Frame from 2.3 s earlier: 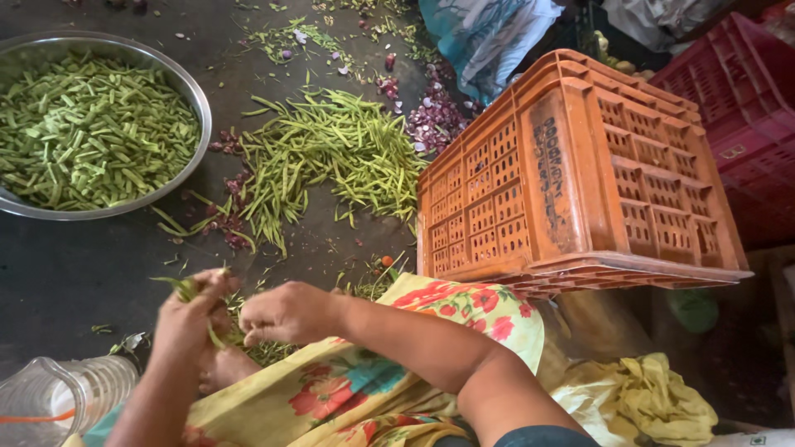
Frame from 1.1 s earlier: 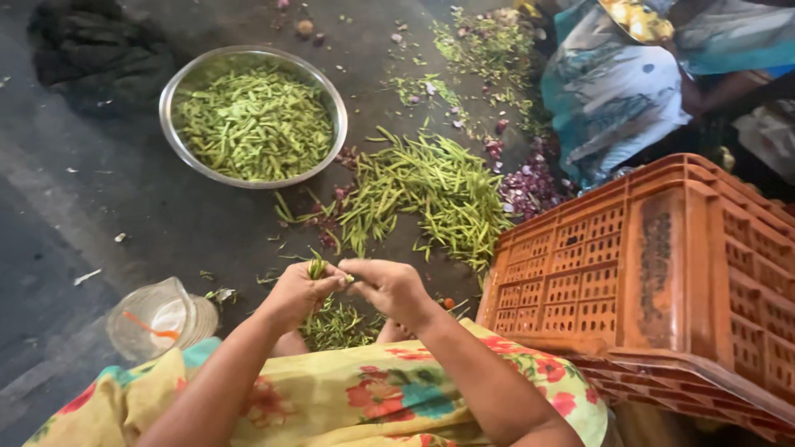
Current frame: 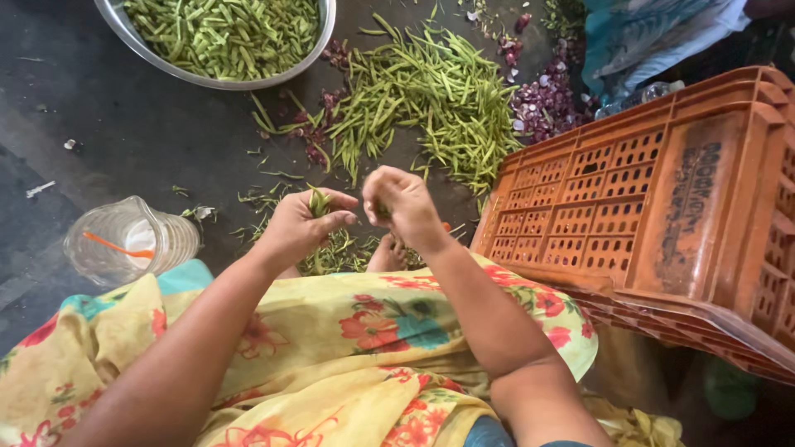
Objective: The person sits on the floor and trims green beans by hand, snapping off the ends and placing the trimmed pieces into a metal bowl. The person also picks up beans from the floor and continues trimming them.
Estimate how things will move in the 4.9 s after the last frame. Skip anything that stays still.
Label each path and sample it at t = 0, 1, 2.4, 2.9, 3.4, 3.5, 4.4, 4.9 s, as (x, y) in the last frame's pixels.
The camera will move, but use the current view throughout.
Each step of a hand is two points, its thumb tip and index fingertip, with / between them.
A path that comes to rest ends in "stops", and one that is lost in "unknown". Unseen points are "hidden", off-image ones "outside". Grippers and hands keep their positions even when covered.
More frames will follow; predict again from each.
bunch of green beans: (319, 204) (297, 196) (313, 195) (340, 190) (220, 134) (212, 130) (329, 209) (314, 196)
left hand: (349, 213)/(352, 207) (318, 204)/(320, 210) (335, 206)/(338, 201) (346, 189)/(348, 185) (234, 118)/(248, 134) (223, 112)/(239, 128) (333, 216)/(341, 204) (339, 197)/(345, 199)
right hand: (379, 178)/(370, 190) (347, 208)/(353, 213) (353, 197)/(350, 195) (359, 182)/(349, 194) outside (232, 50)/(241, 45) (360, 217)/(350, 205) (390, 165)/(384, 165)

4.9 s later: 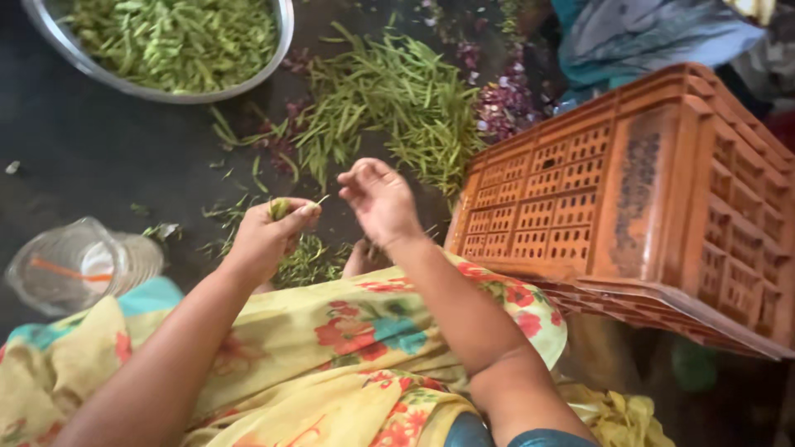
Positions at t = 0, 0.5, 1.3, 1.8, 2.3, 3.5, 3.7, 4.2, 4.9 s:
bunch of green beans: (281, 209) (261, 202) (271, 211) (294, 219) (264, 201) (295, 179) (285, 182) (288, 185) (279, 200)
left hand: (306, 209)/(314, 210) (289, 205)/(294, 205) (303, 218)/(307, 217) (313, 228)/(313, 226) (288, 209)/(291, 202) (318, 189)/(321, 195) (312, 182)/(315, 189) (319, 195)/(321, 195) (305, 206)/(307, 205)
right hand: (356, 174)/(350, 175) (292, 256)/(298, 249) (325, 216)/(324, 210) (310, 220)/(309, 211) (348, 187)/(350, 188) (327, 186)/(326, 183) (313, 217)/(313, 215) (323, 190)/(319, 185) (335, 210)/(329, 184)

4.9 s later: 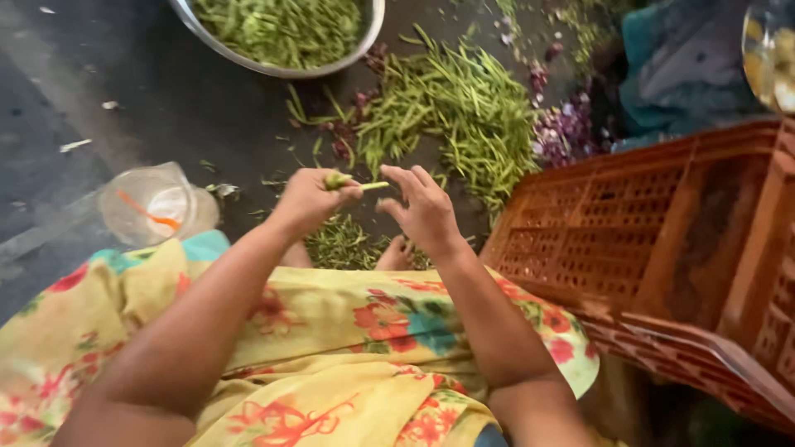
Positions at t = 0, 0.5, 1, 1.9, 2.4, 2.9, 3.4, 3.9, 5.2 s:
bunch of green beans: (335, 181) (343, 188) (350, 199) (349, 200) (341, 190) (336, 183) (356, 204) (355, 195) (350, 207)
left hand: (357, 192)/(359, 191) (363, 201)/(367, 202) (368, 216)/(371, 211) (358, 202)/(357, 201) (366, 195)/(371, 199) (353, 188)/(355, 193) (377, 216)/(379, 216) (376, 206)/(381, 207) (356, 189)/(373, 201)
right hand: (387, 200)/(388, 175) (385, 193)/(382, 188) (369, 206)/(368, 198) (374, 203)/(369, 199) (420, 173)/(416, 174) (356, 213)/(361, 210) (387, 212)/(380, 201) (385, 203)/(384, 197) (376, 204)/(375, 193)

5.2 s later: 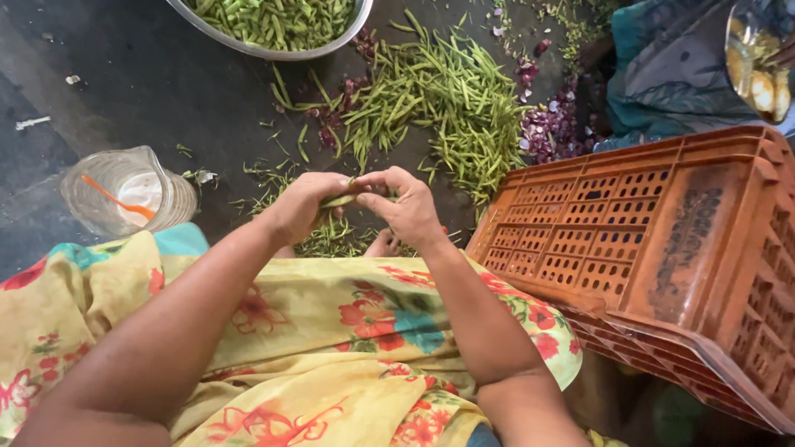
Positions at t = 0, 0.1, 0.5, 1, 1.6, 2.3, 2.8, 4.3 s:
bunch of green beans: (338, 199) (349, 188) (338, 198) (343, 202) (335, 198) (302, 191) (322, 207) (365, 178)
left hand: (345, 180)/(361, 193) (346, 189)/(362, 190) (339, 169)/(357, 194) (345, 172)/(350, 176) (333, 203)/(331, 197) (305, 196)/(305, 193) (318, 210)/(316, 203) (343, 178)/(346, 161)
right hand: (365, 197)/(364, 185) (370, 193)/(368, 183) (357, 199)/(353, 182) (364, 209)/(361, 196) (355, 205)/(352, 196) (367, 181)/(368, 179) (345, 213)/(349, 216) (386, 171)/(384, 176)

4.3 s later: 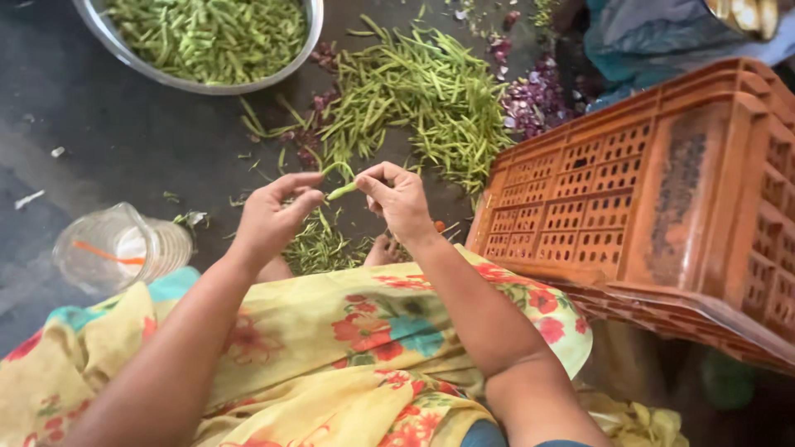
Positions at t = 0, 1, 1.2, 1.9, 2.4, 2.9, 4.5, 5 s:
bunch of green beans: (339, 189) (316, 199) (311, 203) (313, 216) (304, 204) (311, 206) hidden hidden
left hand: (315, 193)/(317, 175) (304, 212)/(309, 218) (307, 212)/(306, 204) (301, 217)/(304, 214) (296, 207)/(307, 209) (301, 212)/(308, 213) (319, 216)/(319, 214) (318, 217)/(318, 213)
right hand: (360, 178)/(359, 182) (319, 203)/(318, 201) (319, 215)/(324, 210) (333, 219)/(335, 222) (370, 167)/(365, 170) (322, 203)/(322, 204) outside unknown

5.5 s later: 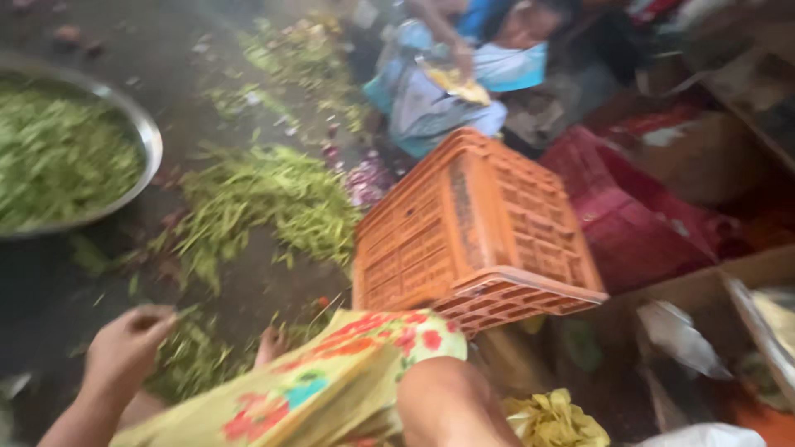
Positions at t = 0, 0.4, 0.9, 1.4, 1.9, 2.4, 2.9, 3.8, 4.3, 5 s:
bunch of green beans: hidden (195, 296) (198, 314) (205, 322) (181, 340) (223, 344) (192, 356) (216, 344) (229, 349) (248, 358)
left hand: (175, 320)/(170, 316) (181, 303)/(183, 301) (199, 321)/(199, 317) (201, 336)/(207, 318) (173, 345)/(176, 339) (212, 347)/(212, 333) (176, 324)/(179, 307) (213, 350)/(206, 344) (207, 339)/(207, 335) (248, 359)/(250, 364)

